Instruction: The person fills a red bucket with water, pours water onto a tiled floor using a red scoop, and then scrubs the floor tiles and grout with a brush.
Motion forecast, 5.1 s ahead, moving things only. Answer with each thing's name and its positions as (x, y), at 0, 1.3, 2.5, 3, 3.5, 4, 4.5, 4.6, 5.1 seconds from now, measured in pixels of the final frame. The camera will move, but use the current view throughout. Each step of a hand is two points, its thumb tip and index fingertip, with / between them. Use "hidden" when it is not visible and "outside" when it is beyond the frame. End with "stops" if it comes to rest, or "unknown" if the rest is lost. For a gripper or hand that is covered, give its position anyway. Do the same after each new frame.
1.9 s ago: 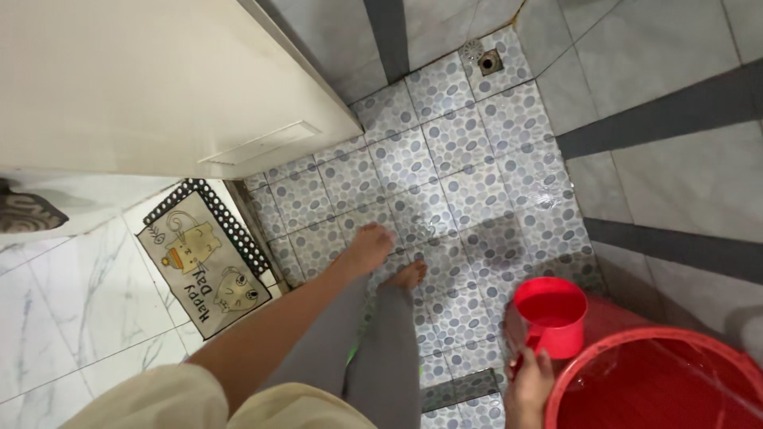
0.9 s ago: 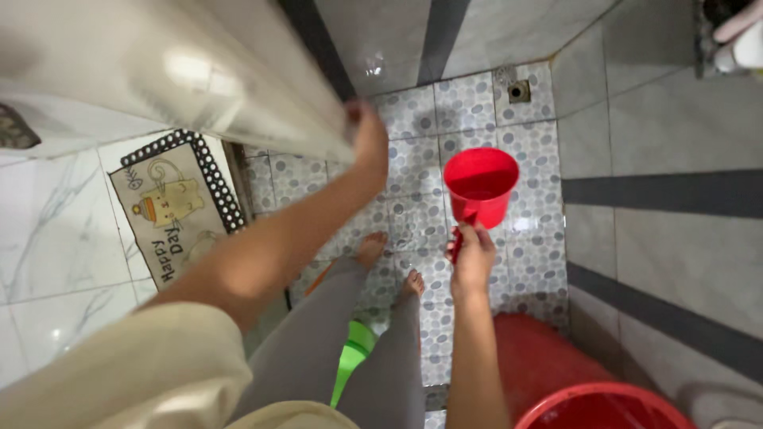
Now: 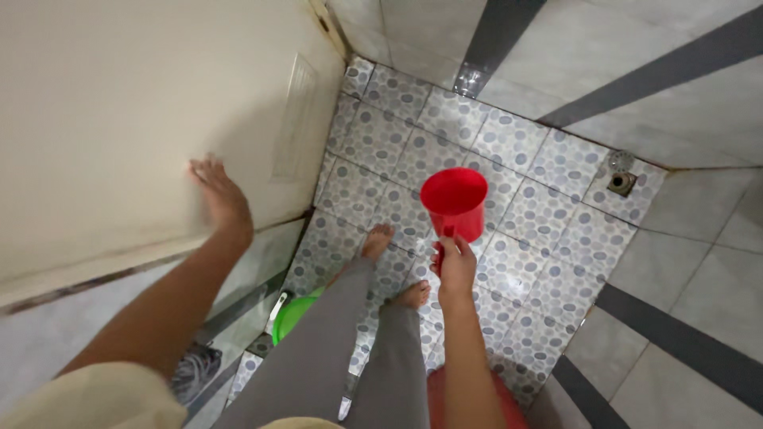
red plastic water scoop: (454, 205) outside outside (463, 336) (425, 207) (460, 290) (465, 230) (480, 240) (488, 353)
cream door with vent: (149, 137) (195, 130) stops
left hand: (235, 194)/(224, 166) outside outside/(535, 425) (383, 237)/(380, 235) (328, 213)/(329, 215) (339, 222)/(341, 220) (365, 209)/(367, 214) (373, 206)/(375, 210) (380, 216)/(380, 217)
right hand: (445, 239)/(444, 236) outside outside (466, 399)/(467, 395) (409, 230)/(413, 237) (432, 289)/(434, 296) (449, 249)/(444, 254) (467, 263)/(461, 270) (474, 342)/(469, 345)

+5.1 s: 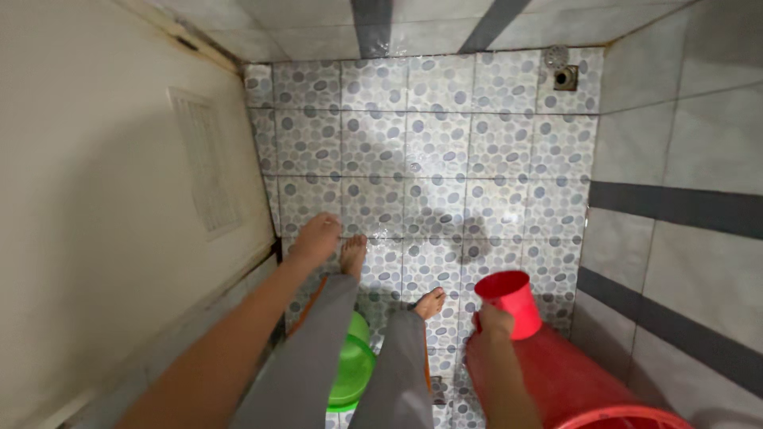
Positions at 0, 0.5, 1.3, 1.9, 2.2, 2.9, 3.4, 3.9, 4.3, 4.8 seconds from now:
red plastic water scoop: (508, 302) (542, 272) (623, 329) (515, 392) (533, 374) (533, 374) (533, 374) hidden hidden hidden
green plastic bucket: (349, 366) (349, 366) (349, 366) (349, 366) (349, 366) (349, 366) (349, 366) (330, 359) (331, 346) (300, 349)
white scrub brush with dark bristles: (289, 350) (289, 350) (289, 350) (289, 350) (289, 350) (289, 350) (289, 350) (289, 350) (281, 350) (307, 260)
left hand: (334, 226)/(336, 225) (373, 211)/(371, 210) (504, 258)/(504, 258) (628, 367)/(619, 363) (620, 365)/(610, 364) (516, 422)/(509, 419) (425, 418)/(420, 413) (360, 376)/(372, 389) (368, 372)/(375, 377) (337, 386)/(344, 400)
right hand: (486, 307)/(482, 311) (569, 312)/(557, 310) (623, 376)/(665, 391) outside outside (387, 402)/(385, 390) (325, 378)/(329, 367) (269, 353)/(275, 345) (277, 351)/(285, 341) (313, 269)/(312, 261)

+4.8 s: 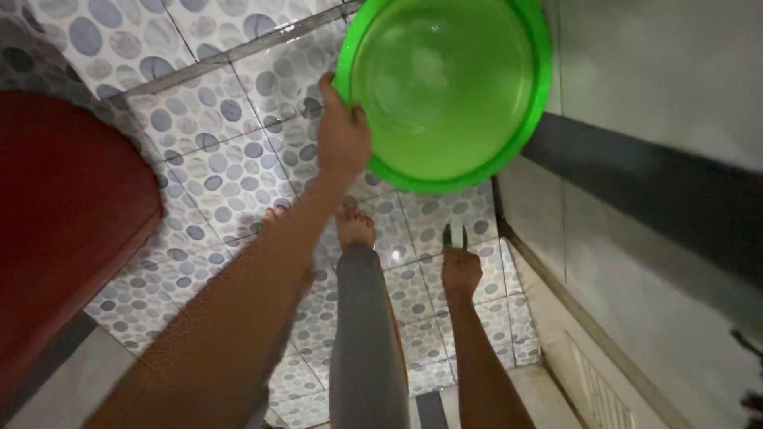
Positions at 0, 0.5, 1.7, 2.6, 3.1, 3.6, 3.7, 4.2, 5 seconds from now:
green plastic bucket: (442, 86) (417, 87) (417, 87) (417, 87) (417, 87) hidden hidden hidden hidden
white scrub brush with dark bristles: (455, 241) (469, 347) (496, 271) (495, 252) (506, 323) (529, 367) (519, 334) (540, 356) (539, 358)
left hand: (359, 108)/(328, 68) (339, 255)/(325, 213) (473, 253)/(466, 247) (482, 258)/(475, 252) (496, 317)/(493, 310) (525, 351)/(524, 344) (526, 351)/(525, 344) (526, 343)/(523, 336) (547, 327)/(542, 320)
right hand: (448, 249)/(451, 256) (447, 338)/(480, 328) (480, 261)/(502, 253) (482, 246)/(502, 237) (488, 315)/(505, 314) (516, 343)/(529, 354) (509, 324)/(525, 332) (533, 337)/(542, 354) (528, 335)/(538, 350)

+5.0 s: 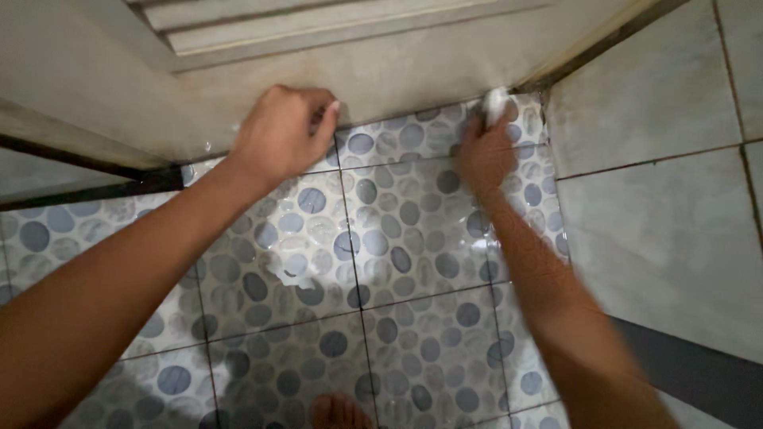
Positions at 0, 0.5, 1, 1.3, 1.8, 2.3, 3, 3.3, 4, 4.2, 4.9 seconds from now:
white scrub brush with dark bristles: (492, 112) (481, 118) (480, 124) (479, 128) (432, 164) (552, 171) (520, 211) (528, 178) (543, 145) (506, 194) (497, 208)
left hand: (337, 109)/(333, 116) (341, 200)/(332, 197) (296, 173)/(288, 178) (297, 180)/(290, 186) (329, 186)/(322, 189) (343, 190)/(334, 195) (352, 196)/(347, 194) (375, 199)/(367, 202) (370, 195)/(359, 200) (386, 202)/(375, 205) (358, 211)/(347, 213)
right hand: (470, 125)/(508, 104) (470, 136)/(500, 109) (303, 188)/(305, 182) (458, 148)/(473, 117) (429, 188)/(445, 163) (524, 184)/(564, 171) (513, 209)/(546, 186) (520, 202)/(543, 175) (513, 161)/(535, 138) (499, 212)/(520, 184) (487, 220)/(514, 192)

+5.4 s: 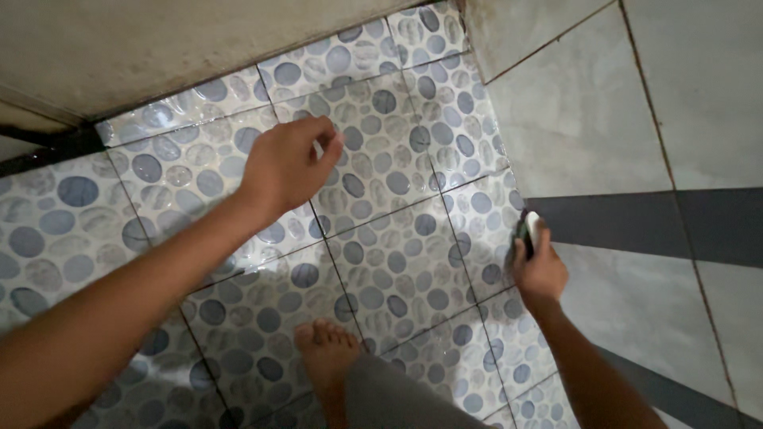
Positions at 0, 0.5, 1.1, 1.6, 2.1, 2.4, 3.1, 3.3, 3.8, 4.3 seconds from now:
white scrub brush with dark bristles: (529, 235) (414, 75) (450, 180) (518, 208) (519, 216) (558, 312) (560, 309) (535, 255) (546, 285) (403, 105)
left hand: (340, 140)/(330, 146) (282, 116)/(275, 118) (345, 153)/(335, 158) (370, 174)/(359, 176) (389, 169)/(378, 171) (427, 194)/(414, 198) (435, 180)/(424, 180) (429, 180)/(417, 182) (432, 170)/(418, 174) (359, 137)/(350, 138)
right hand: (516, 235)/(540, 214) (405, 95)/(425, 66) (452, 194)/(472, 168) (502, 211)/(531, 199) (511, 228)/(535, 208) (545, 309)/(571, 299) (546, 308)/(568, 294) (526, 257)/(545, 238) (535, 285)/(556, 268) (398, 134)/(410, 107)

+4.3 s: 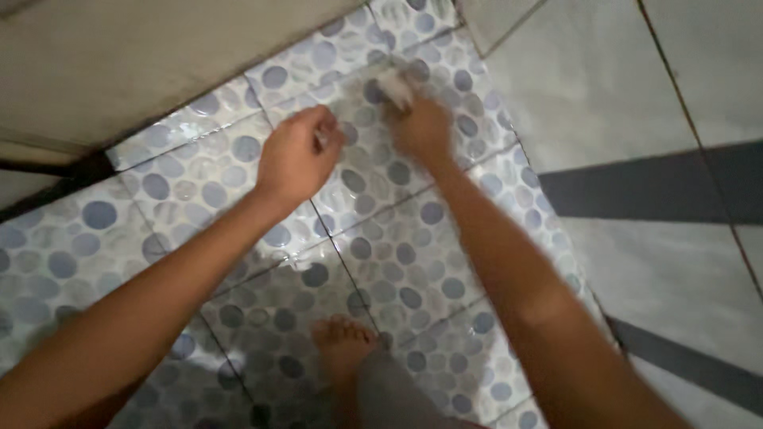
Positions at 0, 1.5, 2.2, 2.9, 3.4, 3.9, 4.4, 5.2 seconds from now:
white scrub brush with dark bristles: (395, 91) (426, 142) (249, 286) (251, 113) (212, 108) (339, 65) (423, 154) (490, 98)
left hand: (341, 130)/(334, 132) (230, 180)/(224, 179) (160, 170)/(164, 171) (63, 204)/(85, 206) (50, 196)/(74, 200) (59, 192)/(77, 193) (191, 154)/(204, 161) (199, 160)/(213, 167)
right hand: (393, 121)/(403, 92) (398, 161)/(416, 133) (283, 221)/(285, 189) (242, 150)/(241, 117) (211, 138)/(205, 106) (304, 93)/(322, 57) (415, 179)/(426, 157) (474, 113)/(499, 80)

